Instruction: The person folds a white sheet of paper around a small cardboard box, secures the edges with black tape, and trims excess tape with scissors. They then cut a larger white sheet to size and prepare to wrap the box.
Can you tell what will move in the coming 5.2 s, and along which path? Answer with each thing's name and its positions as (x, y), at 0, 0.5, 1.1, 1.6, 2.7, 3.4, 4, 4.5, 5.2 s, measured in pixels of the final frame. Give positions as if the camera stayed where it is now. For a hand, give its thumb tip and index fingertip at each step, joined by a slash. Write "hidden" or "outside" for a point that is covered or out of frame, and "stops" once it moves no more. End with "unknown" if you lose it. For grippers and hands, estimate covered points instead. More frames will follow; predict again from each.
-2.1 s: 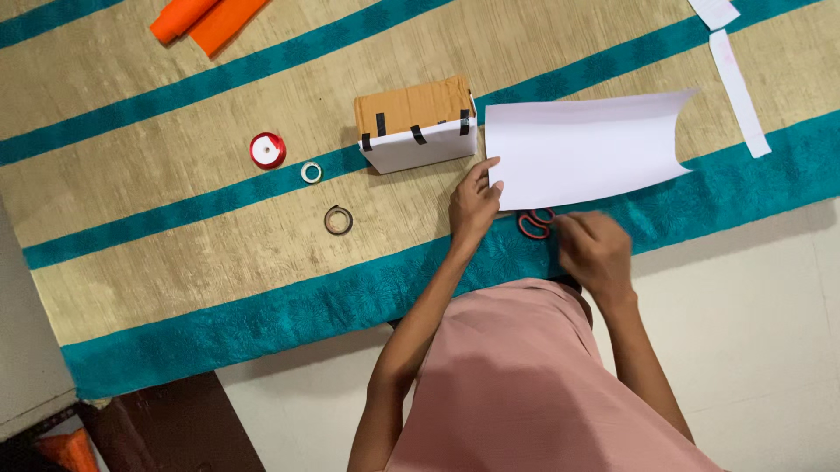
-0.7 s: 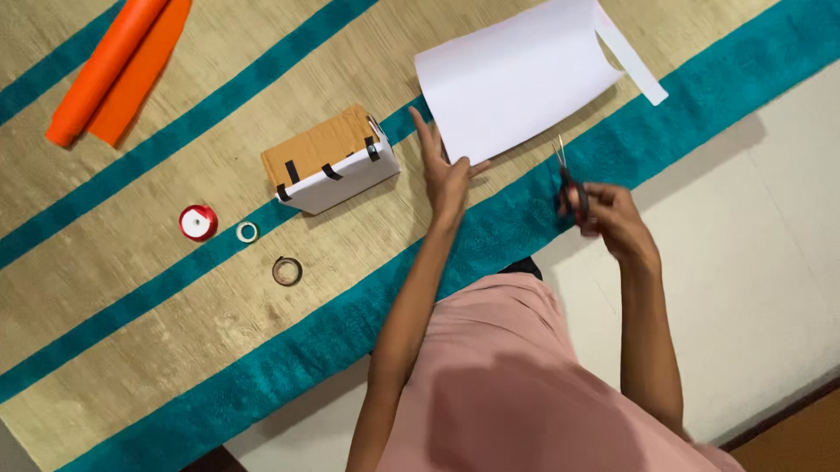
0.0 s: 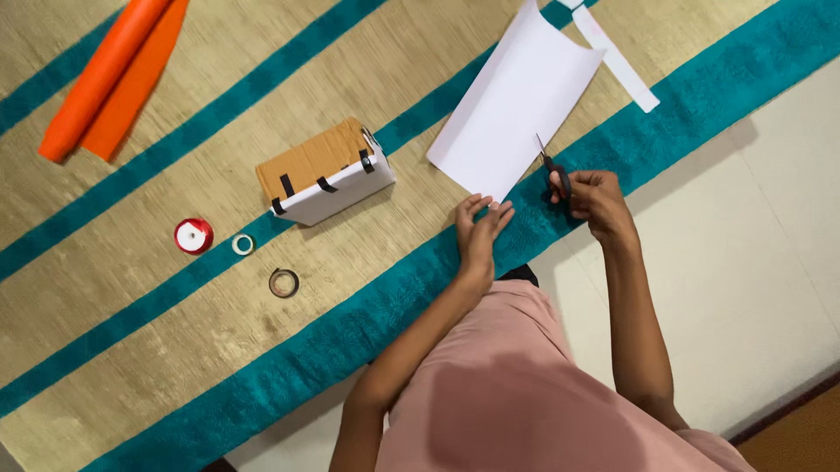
large white paper sheet: (517, 108) (511, 109) (470, 97) (479, 110) (470, 99) (470, 102) (472, 111) (405, 107) (289, 118)
red and black scissors: (554, 174) (547, 169) (538, 168) (533, 166) (534, 170) (541, 171) (559, 184) (611, 177) (560, 138)
left hand: (493, 210)/(480, 198) (522, 177)/(538, 187) (456, 158)/(466, 173) (499, 142)/(512, 154) (499, 148)/(509, 163) (496, 151)/(504, 166) (498, 167)/(497, 171) (442, 163)/(453, 170) (346, 167)/(369, 162)
right hand: (556, 177)/(558, 193) (555, 171)/(556, 187) (539, 175)/(544, 188) (538, 171)/(535, 183) (537, 179)/(539, 188) (543, 177)/(541, 187) (559, 201)/(553, 189) (618, 191)/(630, 181) (364, 179)/(300, 171)

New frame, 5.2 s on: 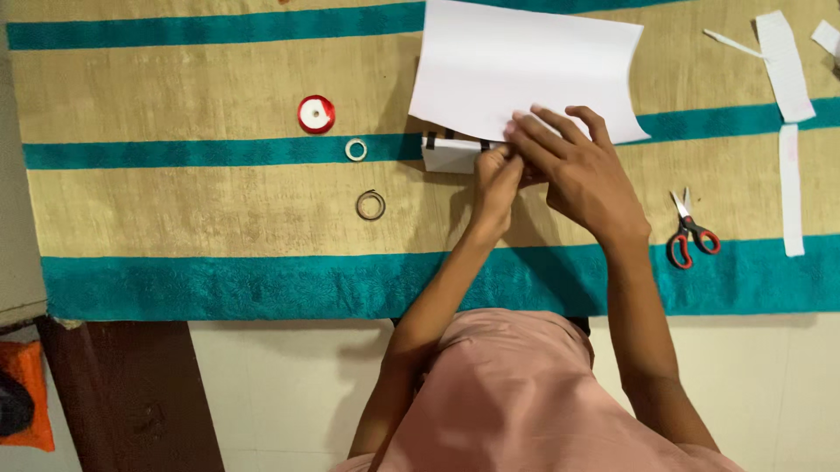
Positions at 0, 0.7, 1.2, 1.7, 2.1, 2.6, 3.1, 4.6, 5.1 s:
large white paper sheet: (525, 73) (515, 67) (520, 66) (519, 60) (525, 63) (530, 63) (546, 96) (682, 135) (671, 125)
red and black scissors: (689, 231) (689, 231) (689, 231) (689, 231) (689, 231) (689, 231) (689, 231) (695, 222) (691, 210)
left hand: (527, 146)/(545, 153) (428, 142)/(436, 116) (421, 158)/(433, 127) (407, 113)/(409, 106) (420, 79)/(427, 84) (427, 76)/(427, 85) (494, 83)/(497, 58) (616, 182)/(611, 175) (616, 180)/(607, 184)
right hand: (556, 170)/(511, 129) (545, 153)/(499, 127) (487, 95)/(450, 76) (454, 94)/(421, 78) (455, 96)/(435, 74) (455, 92)/(435, 75) (641, 124)/(759, 46) (723, 236)/(735, 227) (692, 234)/(714, 228)

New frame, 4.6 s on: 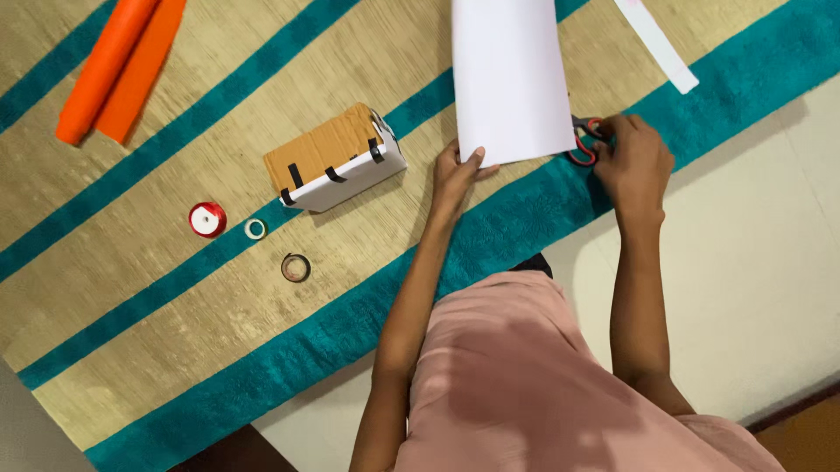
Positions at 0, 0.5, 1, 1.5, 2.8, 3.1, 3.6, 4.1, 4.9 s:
large white paper sheet: (512, 72) (496, 70) (495, 72) (497, 68) (445, 64) (453, 53) (467, 46) (459, 45) (452, 50)
red and black scissors: (581, 135) (571, 127) (592, 163) (517, 223) (532, 220) stops
left hand: (481, 146)/(481, 139) (480, 145)/(482, 148) (477, 150)/(478, 141) (481, 151)/(478, 138) (435, 133)/(442, 129) (431, 131)/(448, 124) (440, 140)/(453, 125) (446, 135)/(464, 140) (445, 137)/(449, 125)
right hand: (599, 142)/(604, 128) (574, 154)/(591, 137) (594, 177)/(599, 170) (532, 238)/(519, 234) (475, 168)/(458, 129) (461, 157)/(455, 121) (459, 135)/(463, 92) (450, 150)/(443, 106) (449, 157)/(446, 104)

